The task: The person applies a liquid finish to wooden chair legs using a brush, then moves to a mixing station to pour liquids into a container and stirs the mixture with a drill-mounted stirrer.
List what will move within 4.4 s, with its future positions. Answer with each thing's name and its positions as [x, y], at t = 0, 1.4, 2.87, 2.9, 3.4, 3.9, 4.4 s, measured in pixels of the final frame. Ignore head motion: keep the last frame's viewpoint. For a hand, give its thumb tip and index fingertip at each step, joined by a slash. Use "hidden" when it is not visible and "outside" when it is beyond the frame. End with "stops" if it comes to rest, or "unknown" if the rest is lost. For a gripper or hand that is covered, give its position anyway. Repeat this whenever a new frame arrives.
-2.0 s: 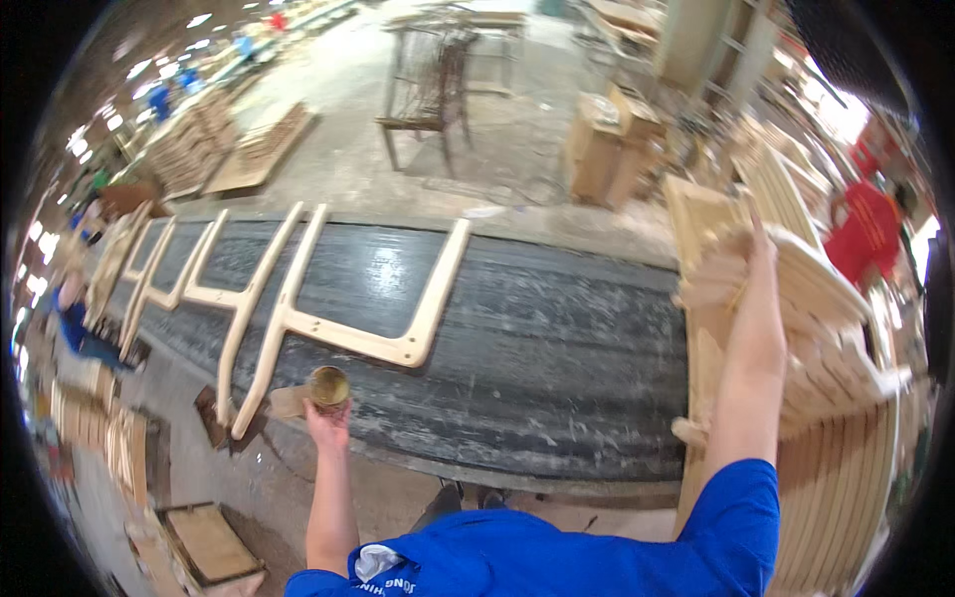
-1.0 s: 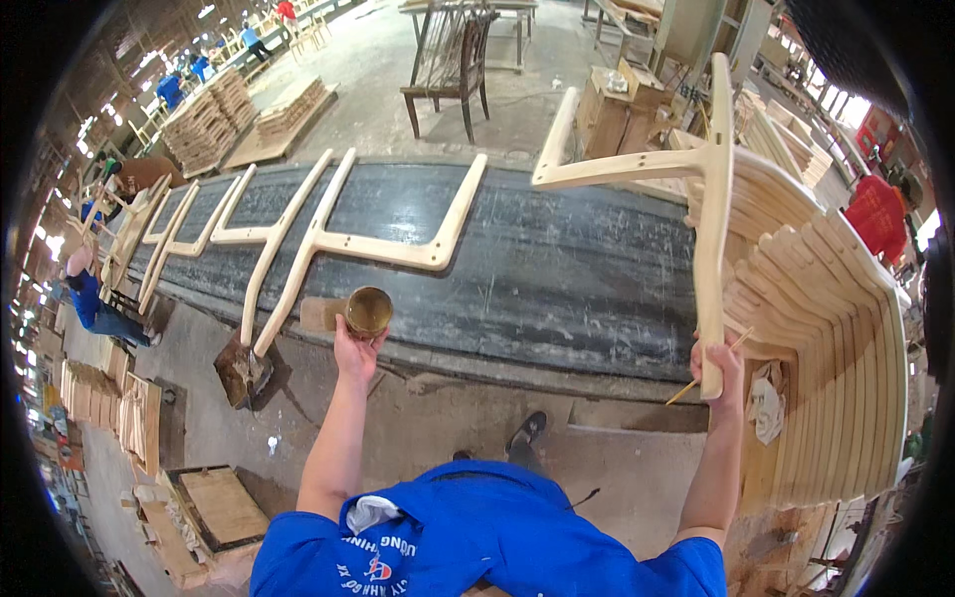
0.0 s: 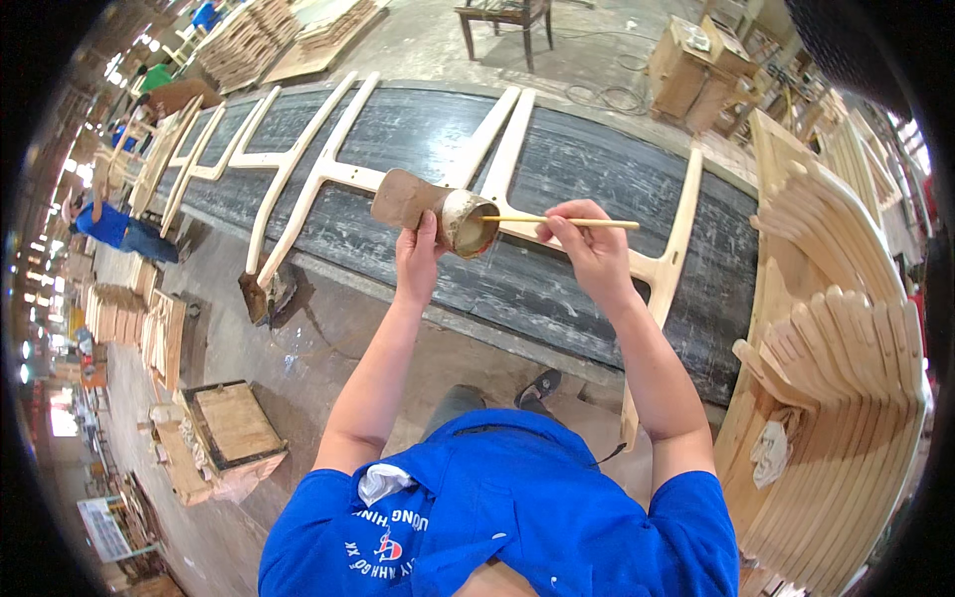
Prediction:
stained glue cup with flat wooden handle: [467, 224] [441, 218] [445, 218] [452, 214] [529, 215] [569, 232] [531, 247]
thin wooden applicator brush: [560, 221] [521, 186] [514, 170] [518, 171] [595, 220] [648, 237] [628, 242]
left hand: [423, 211]/[440, 204] [410, 219]/[430, 213] [419, 213]/[429, 212] [425, 209]/[435, 209] [497, 204]/[506, 203] [543, 221]/[556, 222] [503, 242]/[512, 237]
right hand: [555, 221]/[549, 219] [519, 176]/[525, 186] [512, 177]/[511, 176] [516, 174]/[516, 174] [612, 213]/[608, 218] [663, 229]/[660, 238] [623, 238]/[629, 245]

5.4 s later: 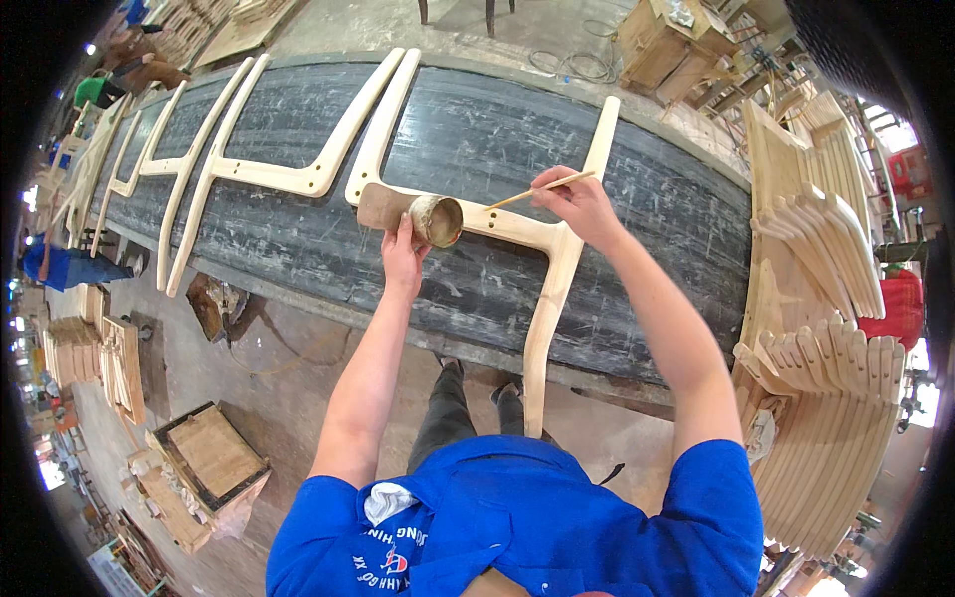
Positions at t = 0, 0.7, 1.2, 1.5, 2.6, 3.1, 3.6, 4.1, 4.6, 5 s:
stained glue cup with flat wooden handle: [436, 221] [527, 203] [550, 208] [501, 220] [441, 234] [448, 280] [456, 328] [500, 304] [443, 348] [423, 351]
thin wooden applicator brush: [539, 190] [610, 221] [628, 225] [624, 210] [604, 222] hidden hidden hidden [800, 284] [733, 272]
pale wooden chair side frame: hidden hidden hidden hidden hidden hidden hidden [873, 327] [743, 260] [683, 274]
left hand: [403, 215]/[409, 210] [493, 192]/[504, 188] [520, 197]/[532, 196] [470, 215]/[487, 210] [403, 235]/[416, 227] [430, 276]/[442, 254] [419, 342]/[432, 316] [462, 313]/[482, 289] [413, 353]/[429, 328] [387, 353]/[401, 338]
right hand: [534, 195]/[534, 192] [628, 216]/[622, 220] [646, 218]/[640, 228] [623, 204]/[627, 214] [606, 227]/[603, 225] [891, 315]/[894, 308] [831, 321]/[836, 320] [863, 372]/[873, 372] [745, 296]/[775, 274] [701, 279]/[712, 270]

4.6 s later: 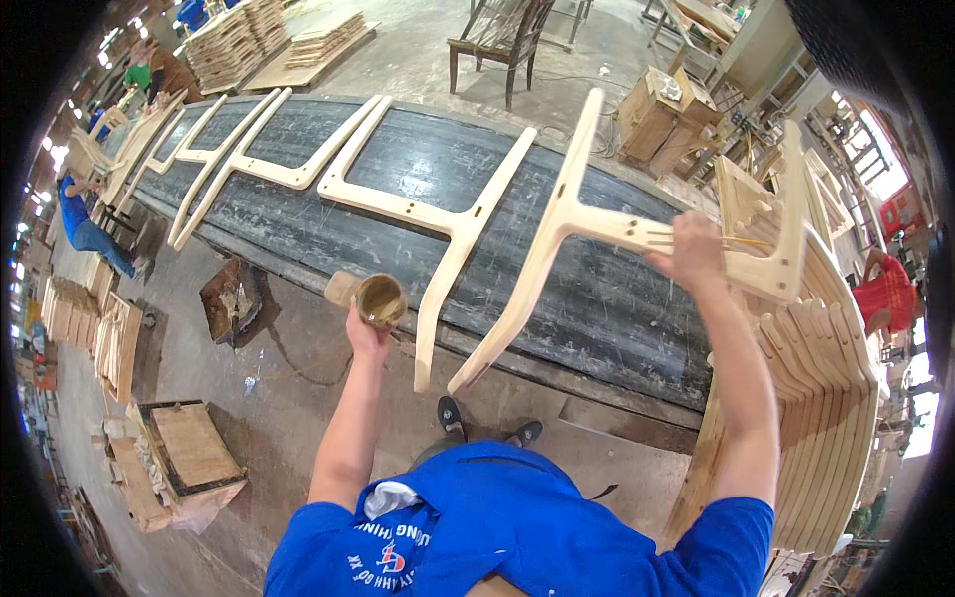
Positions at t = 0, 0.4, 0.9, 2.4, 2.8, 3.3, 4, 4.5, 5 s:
stained glue cup with flat wooden handle: [379, 300] [365, 304] [479, 244] [529, 224] [496, 246] [475, 263] [493, 236] [552, 236] [569, 252]
thin wooden applicator brush: [709, 237] [651, 256] [557, 236] [576, 237] [574, 208] [548, 210] [561, 205] [599, 249] [622, 261]
pale wooden chair side frame: [654, 237] [612, 276] [598, 285] stops
left hand: [354, 295]/[372, 281] [335, 294]/[351, 290] [446, 223]/[454, 223] [501, 213]/[511, 216] [469, 242]/[481, 244] [448, 261]/[460, 262] [467, 225]/[475, 229] [523, 223]/[526, 219] [545, 238]/[553, 242]
right hand: [652, 258]/[680, 234] [620, 266]/[630, 256] [558, 234]/[554, 235] [591, 231]/[590, 238] [573, 200]/[575, 209] [543, 212]/[550, 211] [562, 206]/[563, 208] [611, 244]/[608, 251] [637, 255]/[635, 264]

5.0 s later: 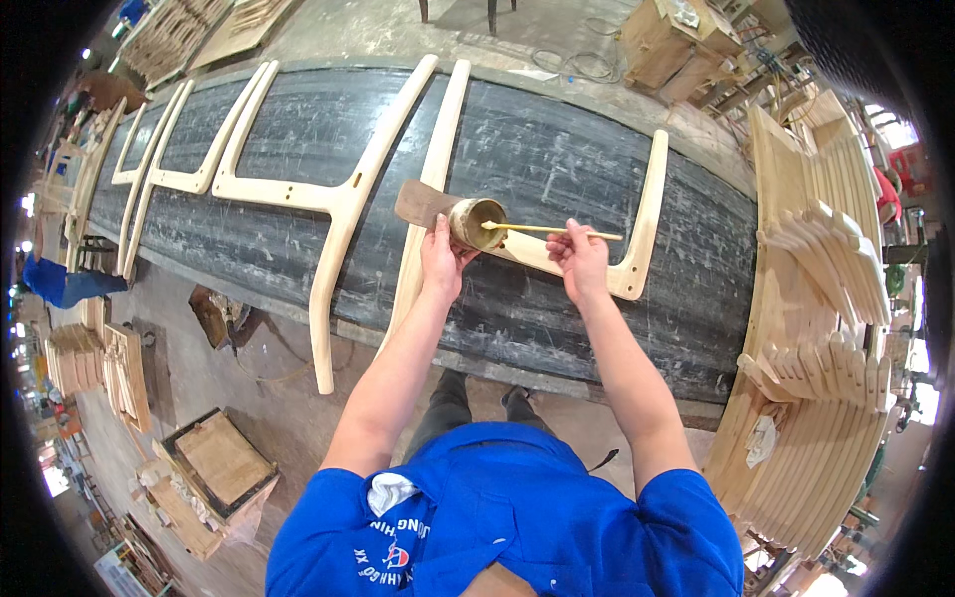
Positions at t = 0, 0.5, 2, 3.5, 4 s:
stained glue cup with flat wooden handle: [477, 224] [433, 245] [539, 233] [560, 283] [521, 321]
thin wooden applicator brush: [551, 230] [541, 230] [647, 272] [688, 286] [660, 281]
left hand: [439, 215]/[456, 212] [398, 244]/[415, 242] [487, 231]/[491, 203] [534, 279]/[545, 274] [493, 323]/[503, 315]
right hand: [573, 219]/[571, 231] [535, 227]/[547, 233] [637, 273]/[639, 268] [690, 279]/[689, 286] [658, 281]/[663, 282]

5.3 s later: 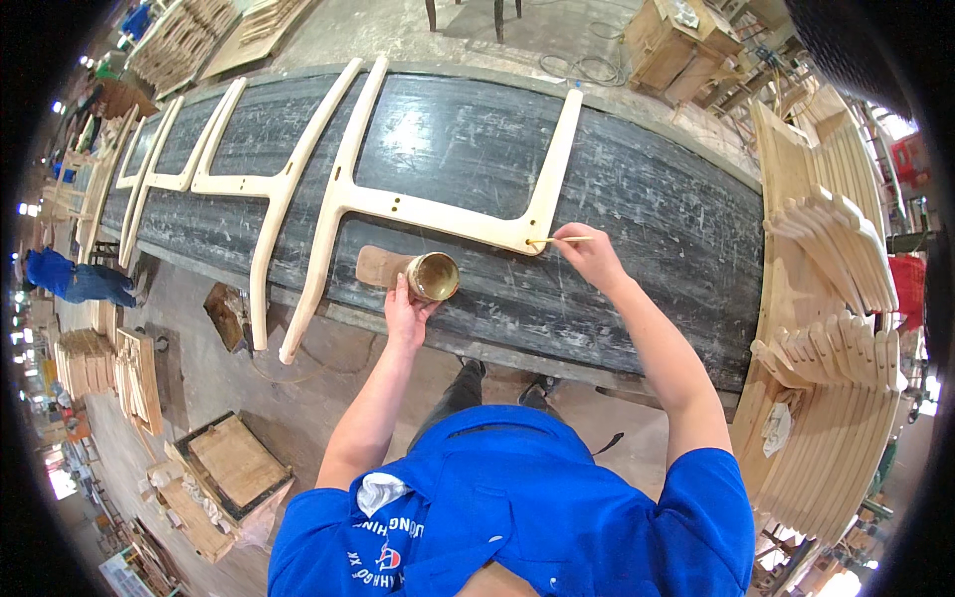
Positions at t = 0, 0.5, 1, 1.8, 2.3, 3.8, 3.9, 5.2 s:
stained glue cup with flat wooden handle: [431, 278] [382, 294] [354, 430] [282, 589] [250, 574] [244, 596] outside [203, 578]
thin wooden applicator brush: [561, 239] [528, 242] [524, 223] [259, 595] [218, 567] [191, 558] stops
white cup of amber liquid with wooden handle: hidden hidden hidden [175, 553] [175, 553] [176, 537] [180, 540] [202, 564]
translucent white plastic bottle: hidden hidden hidden [165, 488] [165, 488] [165, 488] [165, 488] [142, 484]
left hand: [400, 274]/[417, 270] [350, 297]/[362, 289] [333, 451]/[339, 438] outside/[274, 591] [240, 582]/[244, 574] outside outside [203, 584]/[199, 575]
right hand: [555, 242]/[559, 239] [514, 253]/[518, 250] [528, 203]/[531, 214] outside [219, 575]/[213, 569] [186, 531]/[188, 530] [188, 533]/[190, 531] [148, 491]/[138, 475]

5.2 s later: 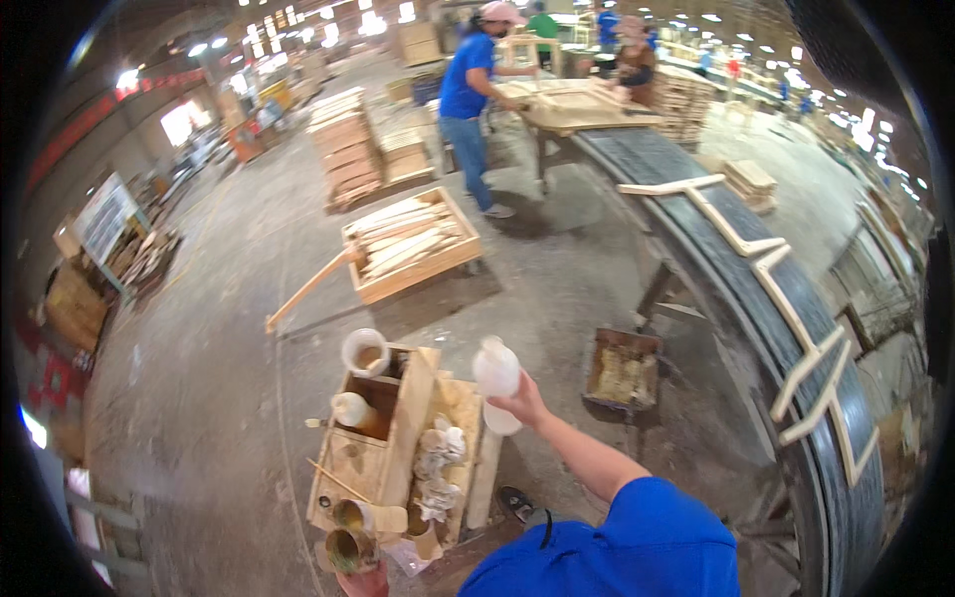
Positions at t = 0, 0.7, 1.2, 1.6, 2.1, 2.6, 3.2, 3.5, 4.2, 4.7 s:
stained glue cup with flat wooden handle: [351, 549] [396, 462] [381, 479] [384, 476] [391, 463] [393, 451] [359, 440] [337, 448] [341, 449] [321, 558]
translucent white plastic bottle: [498, 384] [498, 403] [432, 421] [417, 406] [426, 394] [428, 376] [411, 393] [406, 416] [444, 418] [439, 397]
left hand: [337, 555]/[345, 537] [358, 482]/[382, 459] [349, 500]/[371, 475] [352, 497]/[372, 474] [360, 484]/[378, 461] [364, 473]/[383, 451] [354, 470]/[337, 452] [346, 472]/[319, 463] [333, 478]/[331, 459] [323, 575]/[319, 557]
right hand: [487, 401]/[497, 365] [545, 414]/[472, 379] [493, 421]/[402, 399] [473, 408]/[387, 382] [476, 397]/[405, 368] [478, 382]/[407, 345] [448, 410]/[413, 363] [445, 423]/[404, 385] [455, 439]/[432, 397] [444, 412]/[441, 384]

